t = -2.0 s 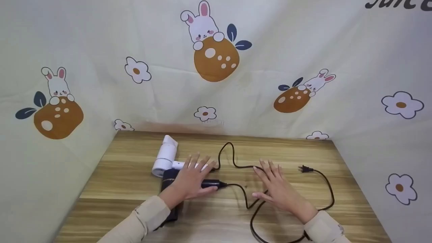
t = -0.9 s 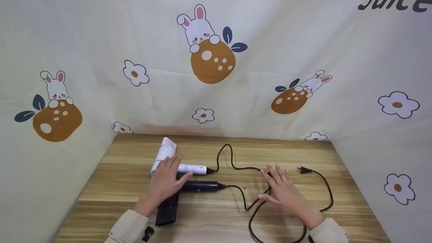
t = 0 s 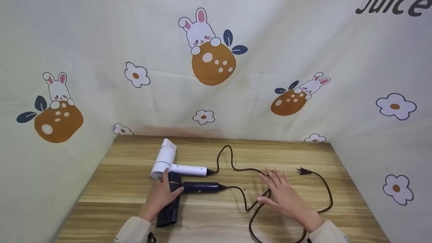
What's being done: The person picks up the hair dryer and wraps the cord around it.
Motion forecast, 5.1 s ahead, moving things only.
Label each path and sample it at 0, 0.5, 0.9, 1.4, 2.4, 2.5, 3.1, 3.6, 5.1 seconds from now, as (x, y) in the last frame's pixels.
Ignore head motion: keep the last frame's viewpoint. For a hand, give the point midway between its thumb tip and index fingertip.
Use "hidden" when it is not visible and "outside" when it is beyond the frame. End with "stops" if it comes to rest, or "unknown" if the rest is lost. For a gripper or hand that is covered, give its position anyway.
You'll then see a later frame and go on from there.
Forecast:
black hair dryer: (173, 188) (173, 189) (177, 183) (185, 175) (195, 174) (197, 175) (198, 177) (197, 180) (192, 175)
left hand: (171, 181) (172, 181) (176, 173) (182, 164) (195, 167) (196, 167) (196, 169) (197, 171) (191, 168)
right hand: (257, 188) (258, 188) (261, 185) (265, 184) (259, 188) (259, 187) (244, 187) (247, 192) (246, 193)

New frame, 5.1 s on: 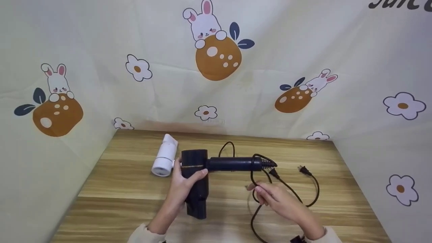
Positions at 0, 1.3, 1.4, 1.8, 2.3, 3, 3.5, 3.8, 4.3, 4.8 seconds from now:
black hair dryer: (196, 173) (201, 181) (201, 181) (198, 175) (193, 169) (194, 172) (200, 177) (202, 186) (204, 184) (199, 172)
left hand: (193, 164) (201, 174) (201, 175) (196, 168) (192, 161) (192, 164) (199, 169) (205, 178) (206, 177) (199, 166)
right hand: (249, 192) (260, 186) (259, 187) (255, 192) (240, 206) (238, 186) (249, 182) (251, 177) (270, 179) (254, 194)

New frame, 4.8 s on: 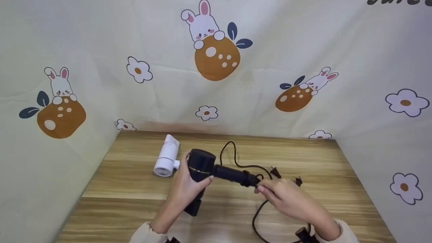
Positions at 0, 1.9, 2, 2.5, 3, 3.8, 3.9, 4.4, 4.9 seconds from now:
black hair dryer: (199, 172) (200, 179) (200, 180) (205, 185) (206, 183) (200, 171) (199, 170) (200, 172) (200, 173)
left hand: (199, 166) (201, 172) (202, 172) (209, 178) (208, 175) (200, 164) stops
right hand: (254, 193) (245, 186) (245, 186) (260, 190) (262, 186) (249, 197) (246, 199) (241, 199) (242, 191)

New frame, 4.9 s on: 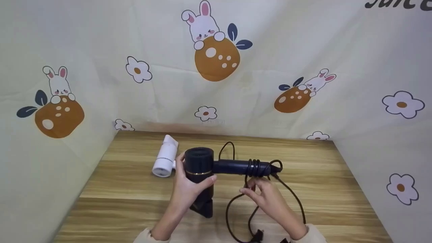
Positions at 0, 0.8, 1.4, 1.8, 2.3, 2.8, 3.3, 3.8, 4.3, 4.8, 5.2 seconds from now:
black hair dryer: (200, 173) (203, 179) (203, 183) (205, 180) (198, 172) (199, 172) (198, 173) (198, 176) (201, 180) (207, 190) (207, 187)
left hand: (199, 166) (203, 171) (208, 176) (207, 172) (200, 164) (200, 165) (199, 166) (198, 169) (202, 174) (212, 185) (211, 181)
right hand: (241, 192) (247, 182) (253, 188) (257, 185) (249, 194) (236, 199) (232, 192) (233, 181) (246, 181) (255, 180) (260, 188)

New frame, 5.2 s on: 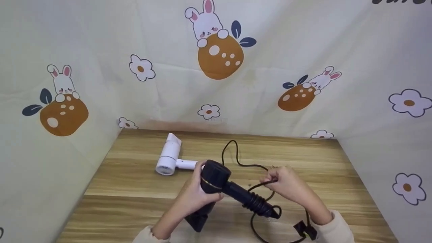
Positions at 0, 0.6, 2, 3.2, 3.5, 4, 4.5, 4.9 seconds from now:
black hair dryer: (211, 186) (204, 178) (210, 186) (220, 187) (214, 183) (215, 182) (252, 158) (288, 150)
left hand: (214, 180) (204, 171) (213, 178) (224, 181) (216, 176) (214, 172) (208, 175) (206, 180)
right hand: (264, 187) (245, 206) (248, 193) (248, 182) (247, 181) (246, 192) (277, 178) (305, 174)

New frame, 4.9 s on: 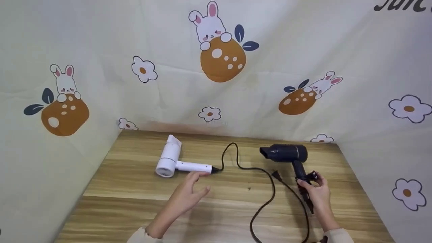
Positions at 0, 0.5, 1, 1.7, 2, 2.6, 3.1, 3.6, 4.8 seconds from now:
black hair dryer: (288, 153) (303, 158) (304, 154) stops
white hair dryer: (169, 157) (169, 157) (169, 157) (169, 157) (169, 157) (169, 157) (170, 157) (170, 157) (185, 159)
left hand: (207, 183) (208, 187) (208, 186) (206, 186) (205, 185) (178, 161) (166, 159) (165, 165) (182, 169)
right hand: (305, 178) (317, 180) (319, 176) (316, 176) (309, 174) (277, 194) (273, 203) (274, 206) (270, 199)

